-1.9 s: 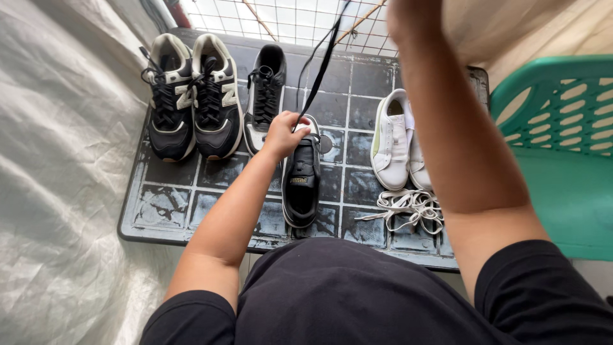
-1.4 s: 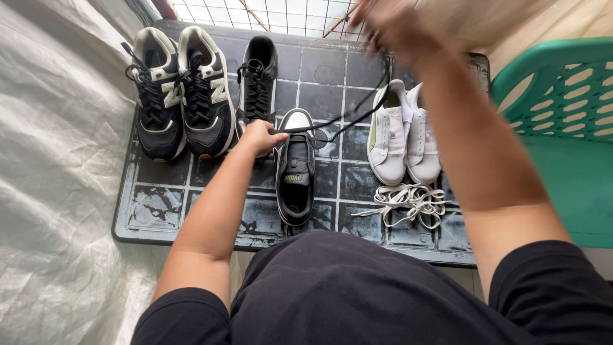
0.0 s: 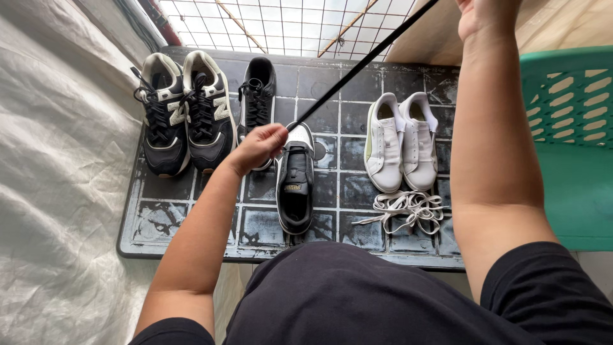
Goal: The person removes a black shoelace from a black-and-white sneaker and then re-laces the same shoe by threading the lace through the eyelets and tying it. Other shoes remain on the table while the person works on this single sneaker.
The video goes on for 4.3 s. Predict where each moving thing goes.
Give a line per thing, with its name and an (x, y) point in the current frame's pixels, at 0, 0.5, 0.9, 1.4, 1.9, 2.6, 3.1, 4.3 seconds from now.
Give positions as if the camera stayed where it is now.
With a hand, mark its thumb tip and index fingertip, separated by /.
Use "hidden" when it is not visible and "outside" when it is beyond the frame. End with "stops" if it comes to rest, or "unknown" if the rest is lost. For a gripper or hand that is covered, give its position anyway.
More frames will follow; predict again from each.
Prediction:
black shoelace: (335, 88) (325, 67) (321, 83) (311, 114) (318, 110) (307, 104) (326, 134) (316, 146)
left hand: (289, 135)/(288, 145) (320, 80)/(322, 95) (295, 108)/(293, 122) (321, 66)/(321, 82) (336, 45)/(338, 63) (317, 31)/(322, 49) (309, 148)/(289, 146) (122, 118)/(135, 120)

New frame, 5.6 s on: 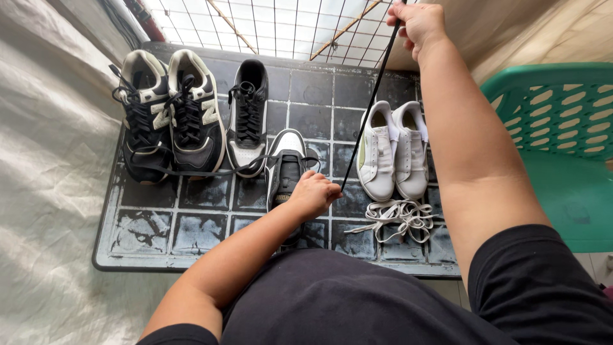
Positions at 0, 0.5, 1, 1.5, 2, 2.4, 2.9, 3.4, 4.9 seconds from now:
black shoelace: (351, 163) (348, 170) (277, 160) (276, 162) (280, 159) (282, 162) (266, 158) (261, 161) (276, 161)
left hand: (341, 198)/(337, 197) (339, 196)/(336, 189) (277, 173)/(274, 168) (272, 171)/(277, 163) (278, 161)/(280, 163) (280, 165)/(279, 161) (219, 153)/(229, 151) (158, 169)/(144, 158) (273, 166)/(274, 168)
right hand: outside/(388, 9) (367, 34)/(368, 45) (285, 156)/(281, 156) (282, 160)/(293, 146) (282, 161)/(289, 150) (286, 165)/(279, 147) (293, 167)/(300, 136) (294, 172)/(313, 143) (285, 169)/(285, 163)

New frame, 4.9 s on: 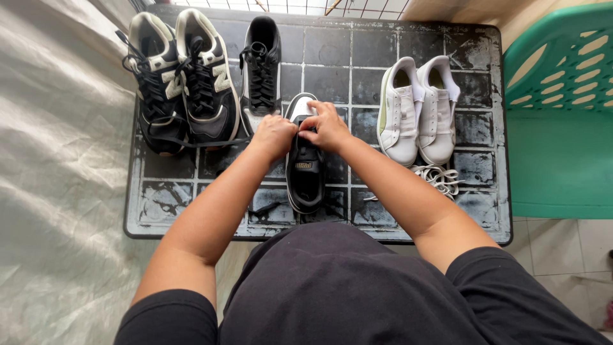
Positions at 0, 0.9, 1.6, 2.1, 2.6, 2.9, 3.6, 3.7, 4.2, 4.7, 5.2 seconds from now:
black shoelace: (292, 129) (287, 127) (265, 139) (278, 117) (273, 135) (273, 139) (265, 133) (264, 133) (288, 126) (259, 157) (262, 160)
left hand: (289, 135)/(290, 137) (290, 131)/(287, 138) (230, 160)/(231, 155) (245, 88)/(255, 95) (241, 92)/(246, 95) (259, 127)/(260, 118) (227, 151)/(227, 142) (230, 152)/(229, 140) (296, 81)/(298, 81) (315, 134)/(311, 134) (323, 134)/(320, 133)
right hand: (301, 137)/(301, 131) (299, 140)/(300, 127) (303, 138)/(298, 118) (303, 137)/(302, 116) (266, 110)/(267, 113) (267, 112)/(267, 126) (315, 64)/(310, 70) (311, 67)/(307, 74) (293, 100)/(294, 102) (328, 136)/(324, 131) (333, 135)/(328, 131)

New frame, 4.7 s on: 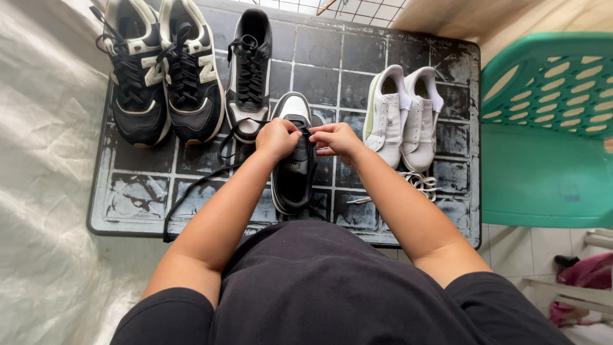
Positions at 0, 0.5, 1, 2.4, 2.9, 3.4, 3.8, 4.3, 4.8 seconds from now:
black shoelace: (241, 153) (244, 157) (301, 137) (328, 128) (304, 132) (323, 141) (295, 132) (295, 129) (315, 131)
left hand: (300, 134)/(295, 133) (308, 135)/(305, 133) (301, 128)/(296, 127) (299, 126)/(295, 126) (299, 128)/(292, 129) (299, 129)/(299, 112) (280, 134)/(271, 139) (264, 136)/(265, 130) (264, 135)/(264, 124)
right hand: (313, 136)/(309, 132) (318, 136)/(313, 131) (319, 131)/(318, 133) (407, 110)/(410, 117) (306, 133)/(312, 142) (334, 132)/(334, 132) (306, 128)/(311, 141) (306, 127)/(309, 138) (361, 114)/(362, 123)

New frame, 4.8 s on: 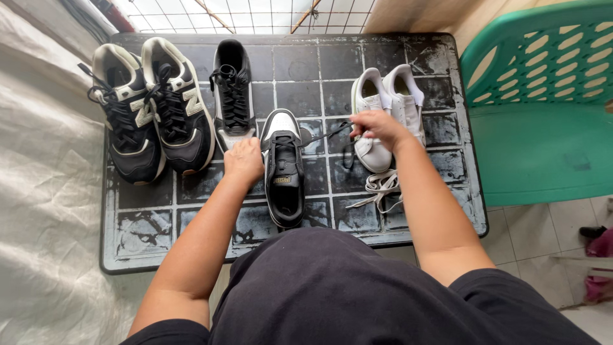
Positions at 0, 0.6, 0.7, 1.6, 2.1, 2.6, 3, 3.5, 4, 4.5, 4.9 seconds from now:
black shoelace: (306, 143) (313, 106) (313, 107) (355, 143) (277, 151) (276, 152) (273, 152) (270, 150) (261, 155) (275, 144) (264, 151)
left hand: (258, 154)/(257, 143) (291, 112)/(292, 121) (283, 114)/(284, 124) (305, 114)/(296, 111) (273, 159)/(270, 155) (272, 157)/(271, 154) (273, 157)/(271, 153) (258, 149)/(260, 152) (135, 187)/(138, 185) (258, 143)/(256, 141) (229, 151)/(225, 160)
right hand: (348, 119)/(351, 128) (396, 70)/(396, 85) (411, 63)/(410, 78) outside (283, 151)/(283, 150) (281, 154)/(282, 152) (278, 153)/(278, 151) (278, 147)/(286, 148) (289, 133)/(304, 141) (275, 123)/(284, 135) (277, 126)/(282, 138)

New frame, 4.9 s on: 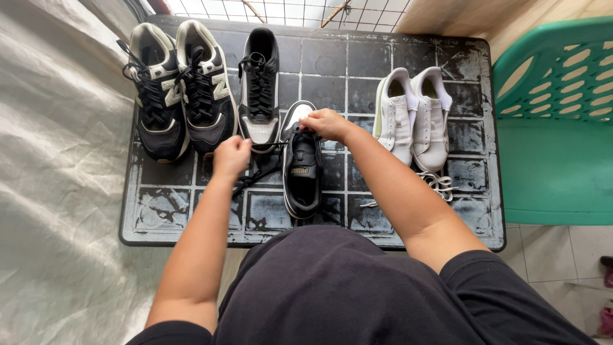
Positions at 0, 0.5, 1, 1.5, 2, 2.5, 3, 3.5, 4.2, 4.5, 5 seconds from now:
black shoelace: (283, 143) (282, 145) (288, 141) (295, 138) (290, 138) (243, 121) (234, 134) (242, 124) (300, 138) (277, 157) (276, 160)
left hand: (249, 140)/(243, 148) (268, 146)/(265, 144) (277, 146)/(271, 149) (292, 141)/(285, 140) (289, 135)/(288, 138) (148, 74)/(155, 86) (217, 101)/(217, 118) (170, 58)/(185, 78) (301, 130)/(300, 124) (314, 144)/(314, 143) (320, 142)/(316, 145)
right hand: (298, 119)/(301, 132) (293, 133)/(298, 136) (313, 134)/(303, 126) (303, 149)/(301, 132) (309, 158)/(298, 125) (291, 138)/(287, 116) (228, 125)/(234, 109) (259, 127)/(266, 130) (308, 149)/(323, 133) (326, 149)/(324, 142) (329, 148)/(324, 142)

